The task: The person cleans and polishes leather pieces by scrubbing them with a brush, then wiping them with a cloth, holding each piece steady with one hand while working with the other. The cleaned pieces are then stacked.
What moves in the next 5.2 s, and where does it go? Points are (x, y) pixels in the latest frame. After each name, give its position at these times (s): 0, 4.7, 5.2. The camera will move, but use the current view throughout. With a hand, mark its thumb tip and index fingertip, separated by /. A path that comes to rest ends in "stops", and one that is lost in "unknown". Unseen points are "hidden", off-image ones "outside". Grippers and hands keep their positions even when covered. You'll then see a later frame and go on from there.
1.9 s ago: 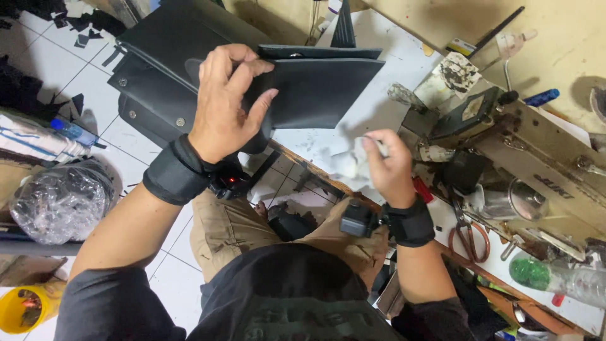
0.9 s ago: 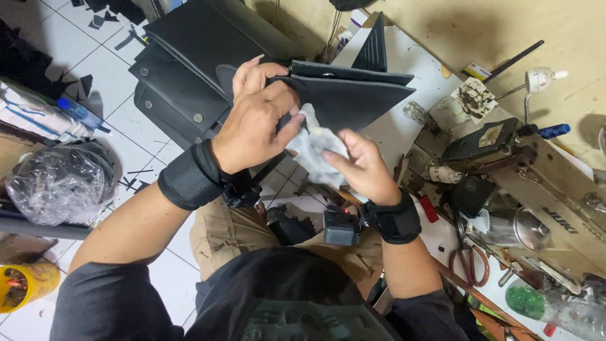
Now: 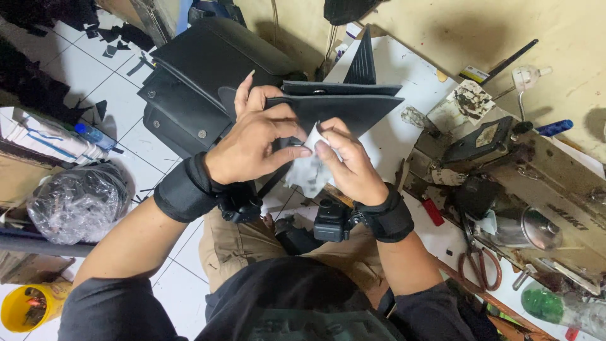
white cloth: (311, 166) outside outside
clear plastic bottle with green liquid: (566, 311) outside (597, 279)
right hand: (316, 148)/(316, 142) outside outside

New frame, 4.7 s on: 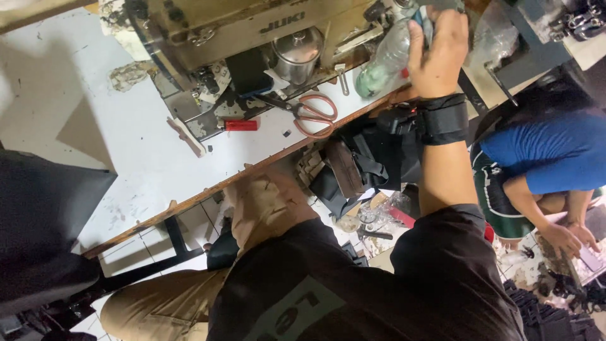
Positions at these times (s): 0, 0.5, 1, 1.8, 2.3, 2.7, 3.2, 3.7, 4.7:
white cloth: (423, 21) (434, 17) (351, 54) outside outside outside outside outside outside
clear plastic bottle with green liquid: (390, 59) (305, 105) stops
right hand: (416, 27)/(429, 21) (442, 23)/(438, 17) (356, 20)/(346, 12) outside outside outside outside outside outside

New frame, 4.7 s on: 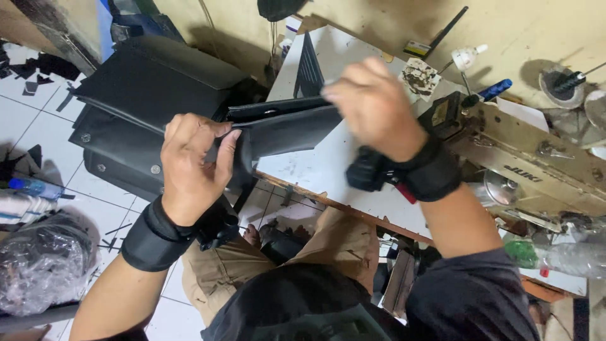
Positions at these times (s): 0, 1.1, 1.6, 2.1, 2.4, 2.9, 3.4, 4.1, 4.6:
black leather bag panel: (279, 131) (257, 148) (270, 145) (280, 150) (277, 140) (270, 110) (262, 113) (265, 96) (278, 88)
white cloth: (329, 90) (242, 108) (283, 123) (308, 137) (341, 107) (269, 125) (294, 95) (258, 110) (235, 100)
left hand: (235, 135)/(227, 130) (245, 141)/(239, 135) (251, 146)/(245, 139) (249, 172)/(259, 152) (241, 143)/(240, 135) (232, 117)/(232, 105) (230, 115)/(229, 103) (231, 117)/(230, 103) (233, 122)/(233, 110)
right hand: (335, 98)/(331, 96) (250, 117)/(246, 113) (293, 128)/(290, 126) (320, 136)/(306, 134) (354, 108)/(345, 108) (286, 128)/(281, 119) (294, 110)/(289, 98) (262, 118)/(256, 106) (250, 116)/(243, 100)

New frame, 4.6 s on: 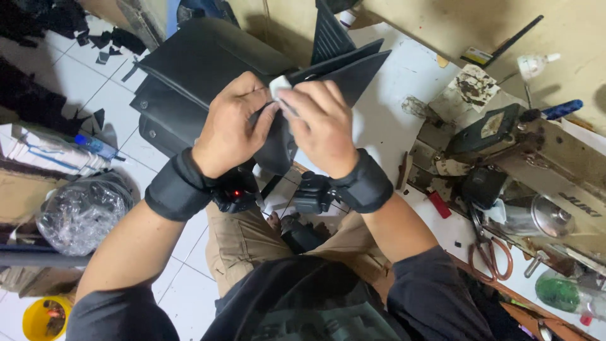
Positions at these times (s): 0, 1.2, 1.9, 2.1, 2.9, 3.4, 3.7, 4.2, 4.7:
black leather bag panel: (322, 81) (312, 105) (296, 130) (297, 143) (301, 145) (300, 144) (307, 148) (302, 145) (306, 147)
white cloth: (280, 89) (400, 63) (354, 164) (351, 169) (339, 179) (334, 170) (338, 180) (344, 190) (352, 187)
left hand: (275, 110)/(277, 98) (283, 109)/(274, 104) (256, 110)/(245, 110) (243, 138)/(236, 124) (296, 189)/(308, 163) (297, 189)/(309, 162) (290, 179)/(296, 155) (264, 156)/(244, 126) (258, 153)/(240, 130)
right hand: (292, 105)/(288, 89) (399, 61)/(405, 59) (351, 156)/(350, 147) (346, 162)/(344, 152) (341, 177)/(340, 174) (338, 172)/(338, 169) (337, 180)/(335, 177) (341, 176)/(343, 172) (346, 175)/(347, 170)

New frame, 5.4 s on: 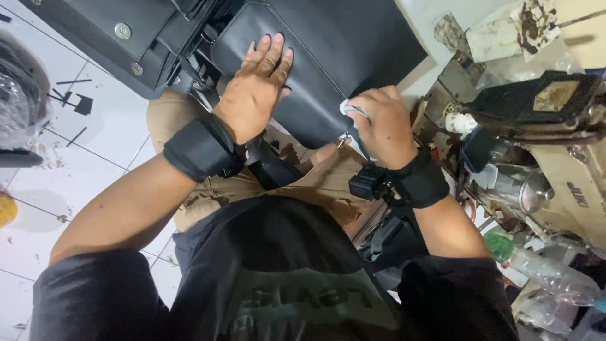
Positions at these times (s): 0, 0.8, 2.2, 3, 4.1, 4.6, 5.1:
black leather bag panel: (327, 62) (312, 47) (305, 48) (319, 54) (318, 57) (313, 45) (320, 48)
white cloth: (350, 112) (300, 50) (310, 55) (346, 99) (317, 61) (266, 6) (307, 48)
right hand: (352, 111)/(350, 105) (306, 50)/(309, 50) (312, 55)/(316, 52) (346, 98)/(347, 96) (324, 62)/(325, 62) (271, 12)/(273, 5) (313, 53)/(316, 49)

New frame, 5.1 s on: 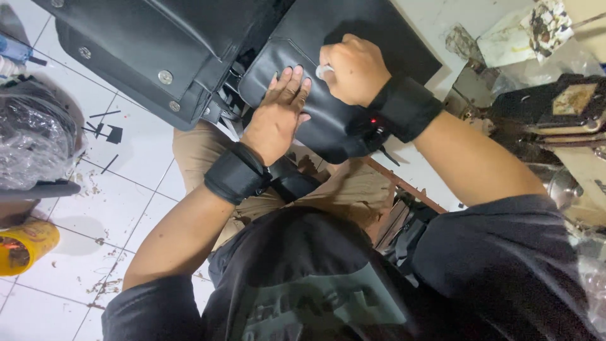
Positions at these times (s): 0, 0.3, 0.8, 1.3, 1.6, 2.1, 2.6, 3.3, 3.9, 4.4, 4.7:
black leather bag panel: (336, 71) (346, 73) (334, 76) (332, 75) (328, 70) (331, 73) (335, 79) (321, 77) (314, 77) stops
white cloth: (324, 71) (374, 115) (301, 51) (315, 51) (335, 75) (290, 34) (359, 114) (351, 127) (344, 139) (339, 137) (344, 133)
left hand: (307, 117)/(307, 80) (311, 115)/(313, 77) (307, 118)/(308, 81) (307, 115)/(308, 78) (307, 112)/(307, 76) (306, 115)/(306, 78) (305, 109)/(305, 69) (310, 132)/(332, 104) (308, 131)/(331, 102) stops
right hand: (330, 76)/(332, 72) (375, 116)/(377, 114) (305, 52)/(308, 47) (319, 54)/(322, 50) (331, 73)/(333, 70) (292, 38)/(296, 32) (361, 119)/(364, 117) (347, 137)/(351, 134) (350, 139)/(352, 136) (344, 135)/(345, 133) (349, 137)/(349, 133)

